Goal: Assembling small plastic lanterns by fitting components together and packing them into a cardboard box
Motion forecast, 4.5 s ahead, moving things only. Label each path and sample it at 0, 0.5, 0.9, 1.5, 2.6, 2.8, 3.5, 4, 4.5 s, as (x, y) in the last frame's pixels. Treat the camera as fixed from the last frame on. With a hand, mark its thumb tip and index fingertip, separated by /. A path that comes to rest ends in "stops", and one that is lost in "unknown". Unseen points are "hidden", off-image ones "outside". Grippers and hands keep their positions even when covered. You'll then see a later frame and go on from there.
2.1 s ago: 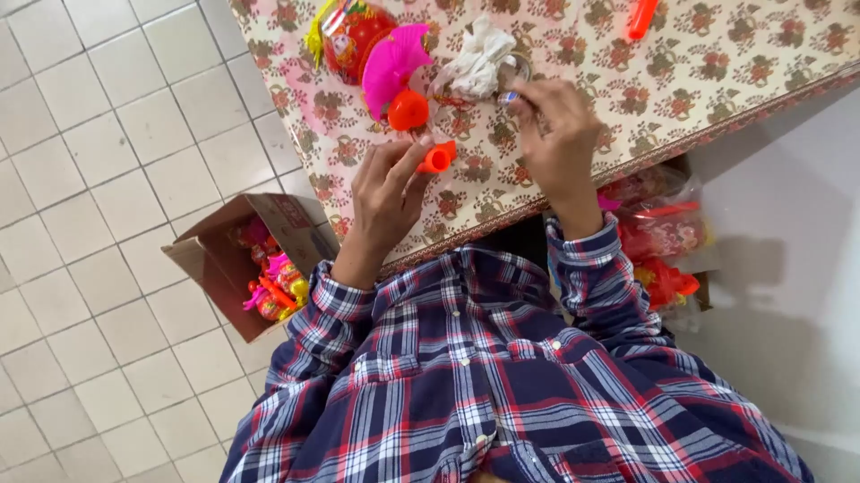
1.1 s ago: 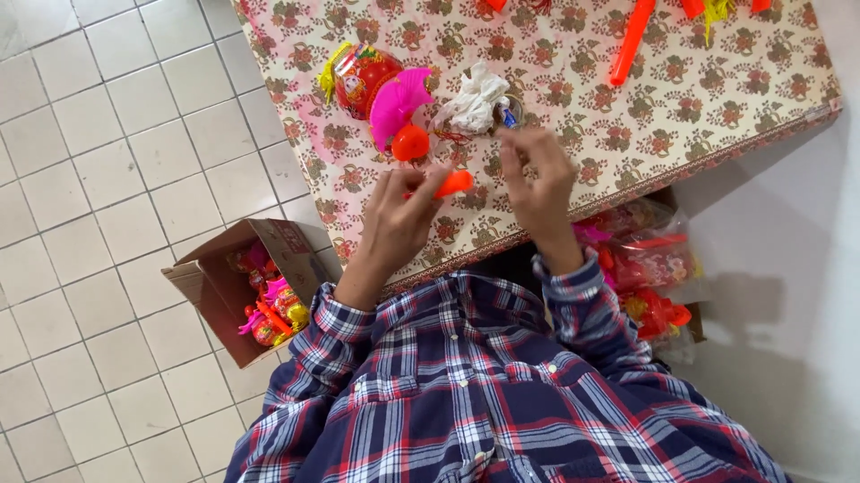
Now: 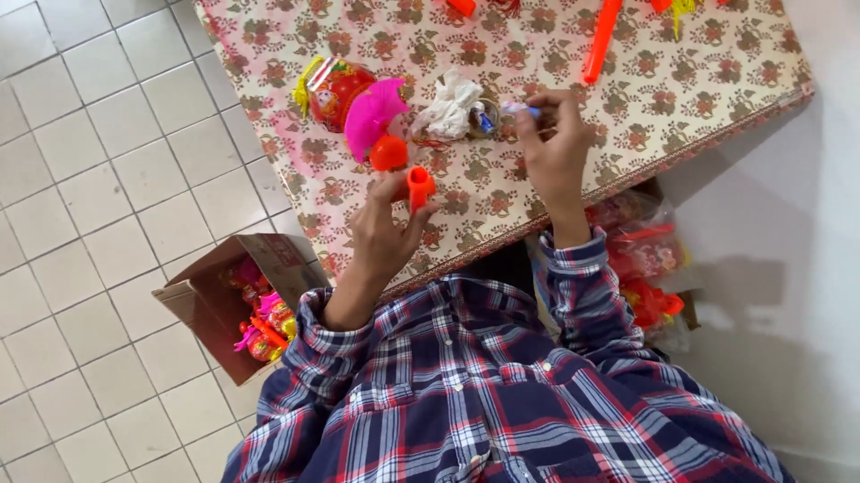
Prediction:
orange plastic handle tube: (419, 190) (422, 187) (453, 188) (463, 185) (455, 198) (466, 202) (454, 199) (458, 203) (473, 211)
small blue battery: (527, 110) (490, 117) stops
left hand: (441, 205)/(409, 174) (432, 198)/(416, 172) (443, 205)/(447, 173) (427, 197)/(421, 179) (441, 206)/(431, 190) (444, 207)/(438, 193) (440, 205)/(435, 191) (446, 208)/(442, 194) (449, 210)/(450, 197)
right hand: (517, 110)/(532, 105) (475, 163)/(465, 137) (447, 201)/(445, 175) (451, 188)/(457, 163) (458, 206)/(446, 170) (455, 226)/(451, 169) (453, 206)/(457, 190) (460, 205)/(465, 198) (461, 230)/(461, 193)

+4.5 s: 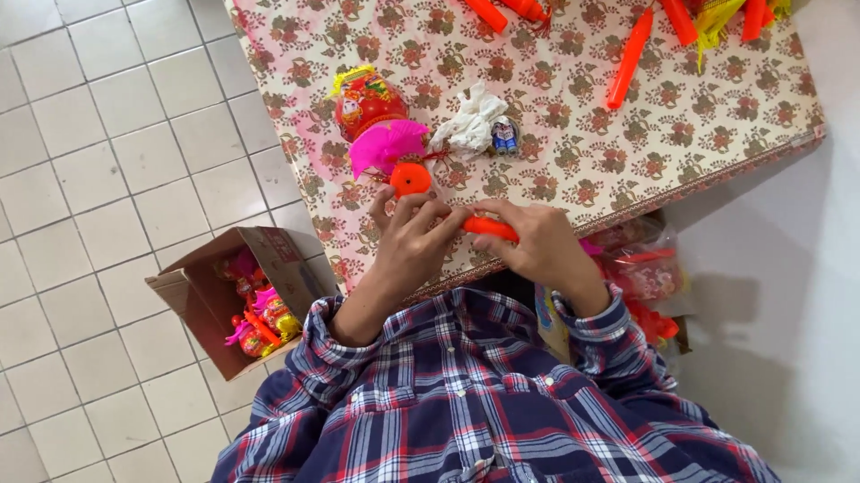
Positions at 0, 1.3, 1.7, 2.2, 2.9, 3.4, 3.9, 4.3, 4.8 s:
red lantern with pink roof: (376, 119) (376, 119) (376, 119) (398, 178) (340, 182) (355, 185) (343, 176) (325, 185) (339, 202)
orange plastic handle tube: (489, 228) (503, 245) (515, 237) (482, 125) (403, 165) (412, 170) stops
crumpled white cloth: (469, 122) (469, 122) (469, 122) (469, 122) (469, 122) (444, 140) (366, 193) (374, 186) (423, 164)
left hand: (464, 225)/(467, 212) (485, 243)/(490, 232) (325, 170)/(379, 90) (367, 158)/(390, 169) (311, 176)/(360, 142) (323, 167)/(350, 138) (333, 182)/(340, 135) (328, 181)/(352, 141) (315, 185)/(366, 154)
right hand: (475, 246)/(476, 209) (494, 247)/(489, 230) (506, 242)/(495, 221) (498, 131)/(488, 114) (401, 150)/(384, 127) (478, 146)/(446, 110) (370, 212)/(361, 193) (389, 203)/(385, 188) (410, 166)/(419, 141)

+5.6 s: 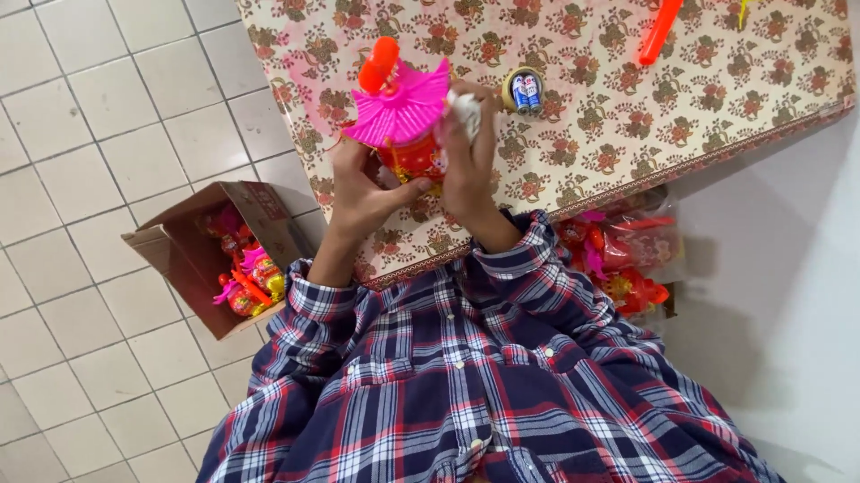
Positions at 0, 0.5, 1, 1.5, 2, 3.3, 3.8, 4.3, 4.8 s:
red lantern with pink roof: (407, 131) (381, 133) (406, 125) (384, 139) (372, 120) (370, 131) (386, 134) (404, 148) (419, 150)
crumpled white cloth: (464, 114) (451, 152) (476, 136) (462, 126) (419, 129) (433, 136) (463, 156) (453, 159) (488, 178)
left hand: (431, 178)/(407, 128) (393, 185)/(388, 125) (412, 176)/(410, 135) (415, 187)/(398, 124) (379, 138)/(375, 100) (373, 158)/(374, 102) (412, 177)/(386, 119) (451, 192)/(418, 129) (453, 199)/(421, 127)
right hand: (451, 112)/(447, 97) (425, 163)/(421, 110) (457, 143)/(445, 122) (440, 129)/(420, 104) (410, 143)/(410, 80) (428, 136)/(433, 116) (449, 152)/(464, 131) (437, 166)/(436, 147) (492, 185)/(494, 167)

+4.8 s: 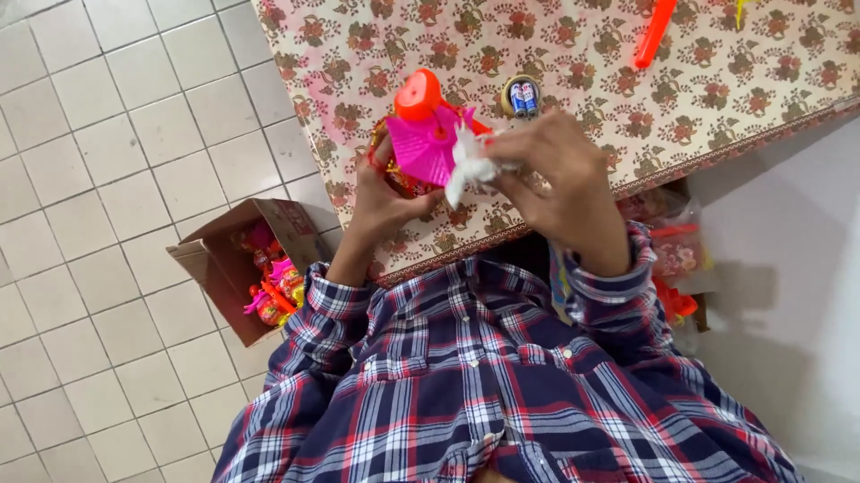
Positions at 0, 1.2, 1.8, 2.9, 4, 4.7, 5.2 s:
red lantern with pink roof: (421, 152) (425, 157) (428, 162) (432, 170) (425, 164) (409, 156) (395, 151)
crumpled white cloth: (469, 161) (514, 132) (498, 148) (478, 136) (454, 152) (437, 157) (491, 50)
left hand: (452, 195)/(423, 130) (439, 189)/(419, 140) (444, 193)/(420, 141) (454, 203)/(437, 141) (450, 175)/(429, 152) (441, 186)/(422, 145) (401, 197)/(368, 137)
right hand: (484, 177)/(484, 159) (543, 109)/(536, 79) (492, 131)/(498, 119) (478, 120)/(491, 109) (453, 165)/(455, 154) (425, 144)/(430, 137) (500, 72)/(504, 19)

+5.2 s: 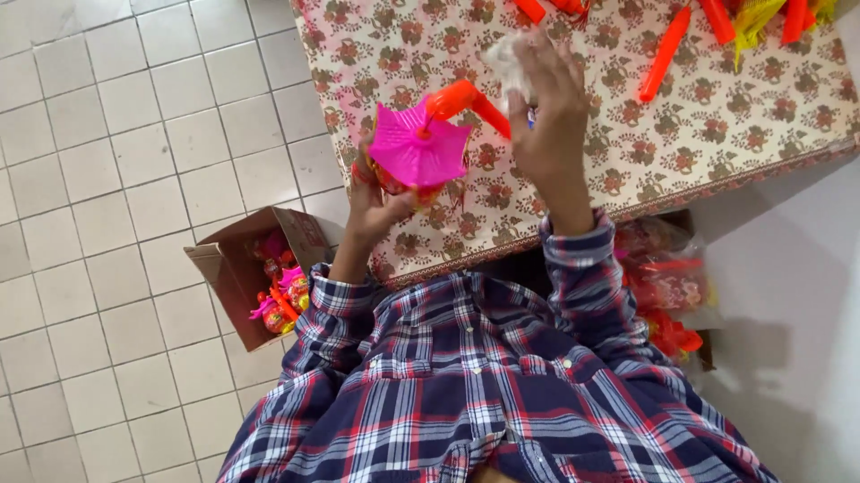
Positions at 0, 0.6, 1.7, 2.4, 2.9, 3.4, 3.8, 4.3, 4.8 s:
red lantern with pink roof: (414, 154) (401, 109) (311, 114) (324, 82) (261, 174) hidden hidden hidden hidden
orange plastic handle tube: (492, 115) (485, 126) (346, 129) (351, 93) hidden hidden hidden hidden hidden
crumpled white cloth: (508, 67) (511, 49) stops
orange plastic handle tube: (665, 54) (665, 54) (665, 54) (665, 54) (665, 54) (665, 54) (665, 54) (720, 19) (732, 68)
left hand: (417, 193)/(392, 137) (359, 124)/(367, 85) (287, 128)/(270, 104) (349, 107)/(317, 77) (274, 81)/(283, 79) unknown
right hand: (515, 87)/(521, 41) (476, 94)/(497, 74) (348, 97)/(341, 80) (371, 109)/(364, 87) (321, 118)/(305, 92) (443, 101)/(448, 76) (585, 102)/(592, 73) (596, 120)/(599, 110) (579, 167)/(585, 160)

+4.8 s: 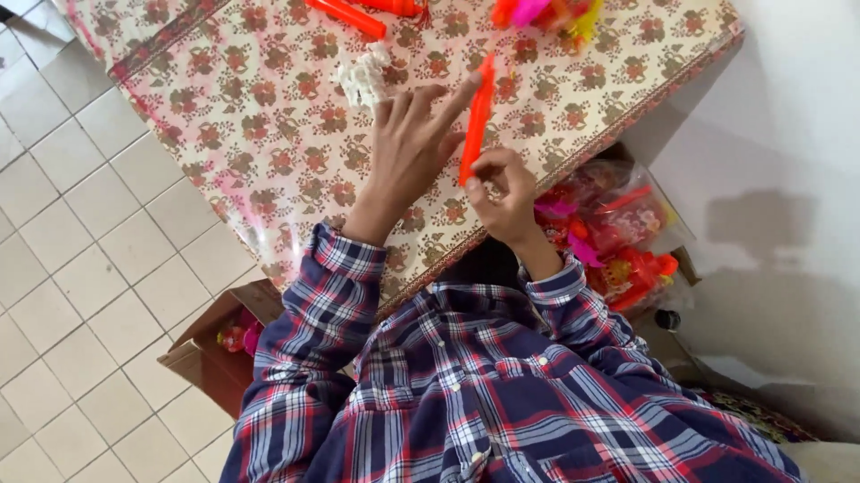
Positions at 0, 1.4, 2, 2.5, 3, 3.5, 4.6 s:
red lantern with pink roof: (551, 11) (718, 3) (453, 166) (282, 129) (298, 134) (290, 126) (290, 126)
orange plastic handle tube: (477, 121) (468, 22) (168, 224) (328, 199) (362, 208) (380, 201) (380, 198)
left hand: (455, 126)/(467, 79) (514, 15)/(529, 37) (208, 220)/(213, 184) (308, 202)/(290, 196) (365, 211)/(350, 201) (377, 208)/(366, 195) (374, 208)/(361, 193)
right hand: (470, 176)/(473, 167) outside (487, 171)/(460, 105) (281, 123)/(275, 84) (343, 161)/(326, 111) (399, 203)/(393, 186) (397, 199)/(390, 184)

